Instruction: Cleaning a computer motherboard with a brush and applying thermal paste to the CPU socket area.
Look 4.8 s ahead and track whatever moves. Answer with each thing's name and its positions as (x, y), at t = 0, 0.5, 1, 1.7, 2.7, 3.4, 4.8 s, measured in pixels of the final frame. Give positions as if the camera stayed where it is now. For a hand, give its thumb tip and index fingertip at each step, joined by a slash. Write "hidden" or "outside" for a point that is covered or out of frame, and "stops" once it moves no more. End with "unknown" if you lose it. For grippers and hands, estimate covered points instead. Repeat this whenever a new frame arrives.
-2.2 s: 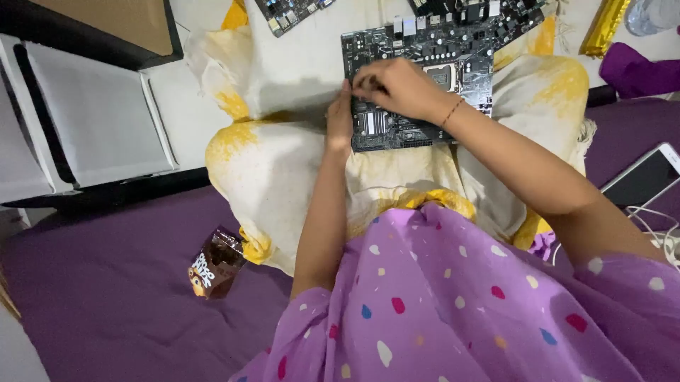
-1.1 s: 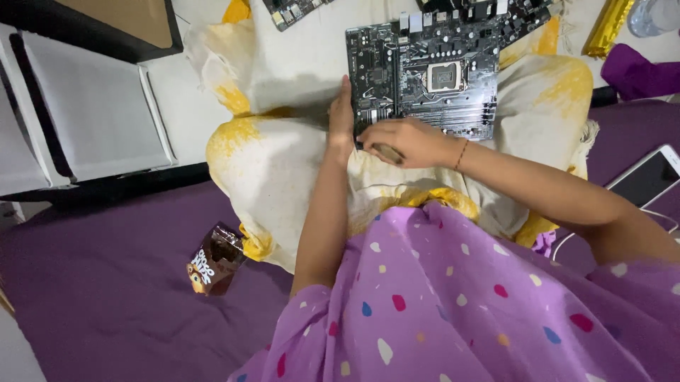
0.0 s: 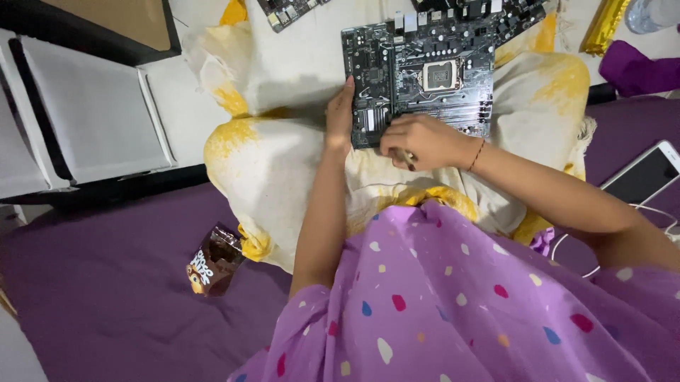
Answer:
wooden-handled paintbrush: (402, 155) (394, 57) (376, 16) (361, 17) (363, 38) (371, 62) (373, 101)
left hand: (352, 83)/(355, 79) (355, 84)/(364, 87) (360, 86)/(364, 106) (363, 86)/(365, 108) (364, 83)/(370, 101) (369, 93)/(372, 95) (348, 81)/(352, 73)
right hand: (391, 161)/(389, 153) (387, 72)/(380, 73) (359, 25)/(370, 21) (350, 25)/(351, 20) (354, 49)/(359, 47) (361, 73)/(371, 74) (376, 109)/(371, 103)

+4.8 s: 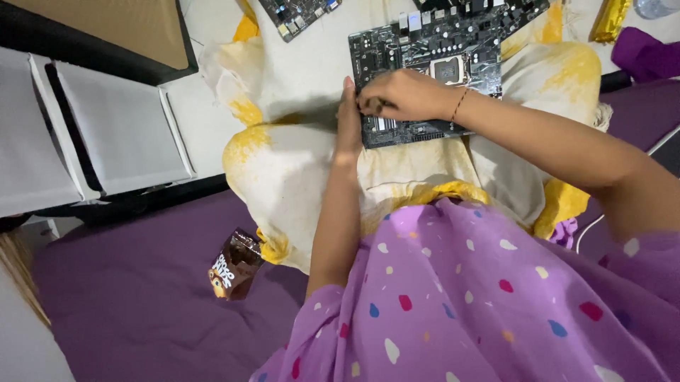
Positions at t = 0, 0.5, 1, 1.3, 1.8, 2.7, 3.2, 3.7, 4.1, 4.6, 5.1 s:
black motherboard with silver patterns: (427, 80) (427, 80) (423, 82) (423, 82) (422, 82) (420, 82) (417, 81) stops
wooden-handled paintbrush: (372, 105) (356, 118) (423, 39) (451, 29) (422, 61) (450, 15) (463, 15) (466, 31) (468, 42) (481, 42) (475, 87)
left hand: (348, 86)/(352, 78) (356, 73)/(356, 70) (363, 87)/(376, 90) (372, 93)/(375, 97) (372, 94)/(374, 97) (370, 94)/(370, 95) stops
right hand: (376, 112)/(370, 107) (357, 119)/(367, 112) (409, 47)/(409, 41) (424, 39)/(432, 36) (416, 74)/(417, 68) (436, 21)/(448, 23) (449, 24)/(462, 25) unknown

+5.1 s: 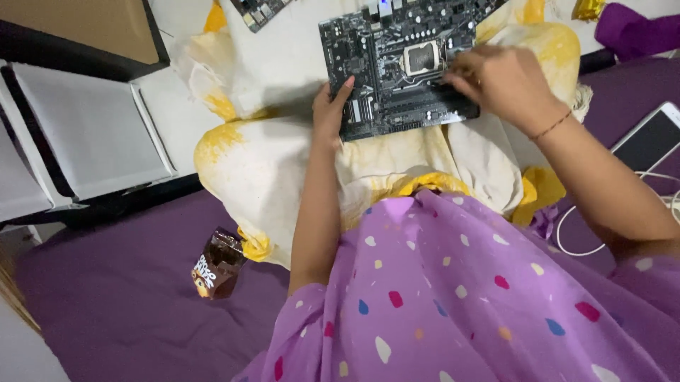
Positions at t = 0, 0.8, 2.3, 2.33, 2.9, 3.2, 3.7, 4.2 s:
wooden-handled paintbrush: (463, 74) (418, 111) (436, 113) (433, 114) (415, 110) (386, 146) (465, 119) (486, 119)
left hand: (351, 83)/(352, 85) (352, 83)/(348, 81) (340, 80)/(351, 84) (340, 81)/(350, 83) (339, 82)/(350, 84) (340, 84)/(345, 79) (341, 82)/(342, 72) (341, 83)/(346, 78)
right hand: (448, 81)/(459, 74) (420, 117)/(413, 102) (418, 113)/(422, 108) (416, 116)/(420, 111) (398, 123)/(410, 116) (380, 146)/(377, 142) (450, 123)/(452, 118) (474, 112)/(466, 94)

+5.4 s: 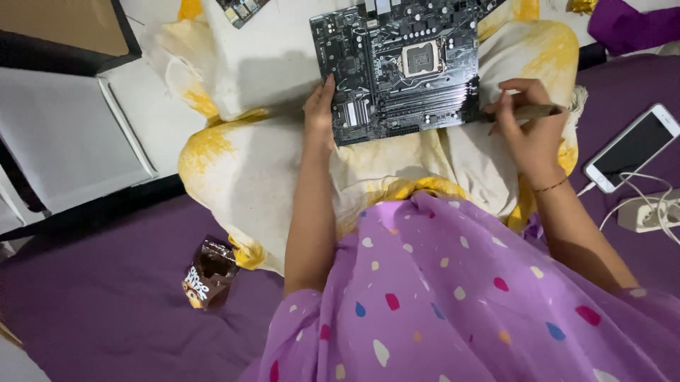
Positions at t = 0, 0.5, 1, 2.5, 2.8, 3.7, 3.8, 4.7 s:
wooden-handled paintbrush: (512, 114) (485, 122) (437, 114) (508, 42) (501, 47) (452, 61) (447, 64) (409, 52)
left hand: (335, 78)/(333, 72) (335, 84)/(340, 77) (334, 83)/(345, 84) stops
right hand: (499, 98)/(494, 88) (469, 111)/(465, 101) (430, 104)/(423, 100) (484, 28)/(484, 24) (479, 30)/(484, 30) (432, 50)/(431, 51) (427, 50)/(426, 53) (385, 47)/(385, 55)

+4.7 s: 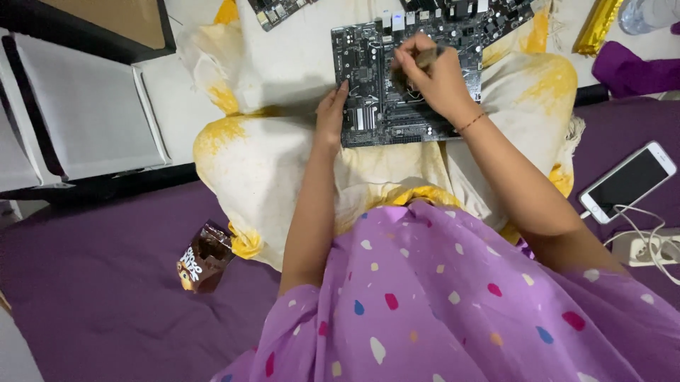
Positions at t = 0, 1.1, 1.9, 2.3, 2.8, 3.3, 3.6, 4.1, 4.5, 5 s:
wooden-handled paintbrush: (419, 62) (499, 34) (490, 31) (444, 55) (463, 26) (422, 36) (449, 20) (515, 43) (613, 40) (557, 0)
left hand: (345, 87)/(353, 91) (343, 84)/(347, 88) (344, 86)/(347, 91) (346, 87)/(350, 90) (348, 87)/(352, 90) (353, 88)/(361, 91) (350, 87)/(355, 93) (351, 89)/(358, 94) (356, 90)/(349, 88) (358, 93)/(352, 96)
right hand: (397, 55)/(396, 62) (477, 22)/(475, 26) (462, 19)/(467, 24) (424, 42)/(437, 54) (437, 10)/(441, 22) (398, 28)/(401, 31) (428, 8)/(430, 10) (504, 25)/(499, 24) (659, 20)/(621, 14) outside

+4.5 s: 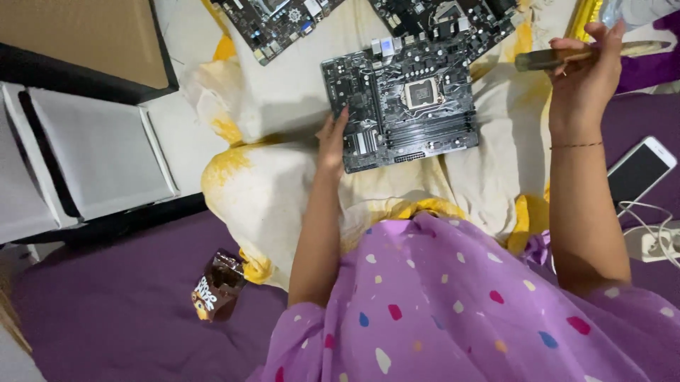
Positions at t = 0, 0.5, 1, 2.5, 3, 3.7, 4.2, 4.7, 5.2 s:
black motherboard with silver patterns: (401, 103) (406, 107) (380, 101) (363, 93) stops
wooden-handled paintbrush: (582, 54) (528, 20) (470, 7) hidden hidden (460, 33) stops
green and white toothbrush: hidden hidden hidden hidden hidden (414, 70) (437, 114) (424, 122) (407, 132)
left hand: (346, 113)/(341, 110) (348, 115)/(344, 117) (321, 119)/(329, 116) (312, 102)/(301, 112) (316, 104)/(312, 108) (314, 112)/(315, 114) (314, 109)/(306, 110) (315, 100)/(299, 113) (316, 109)/(304, 112)
right hand: (623, 34)/(588, 29) outside (461, 18)/outside outside unknown

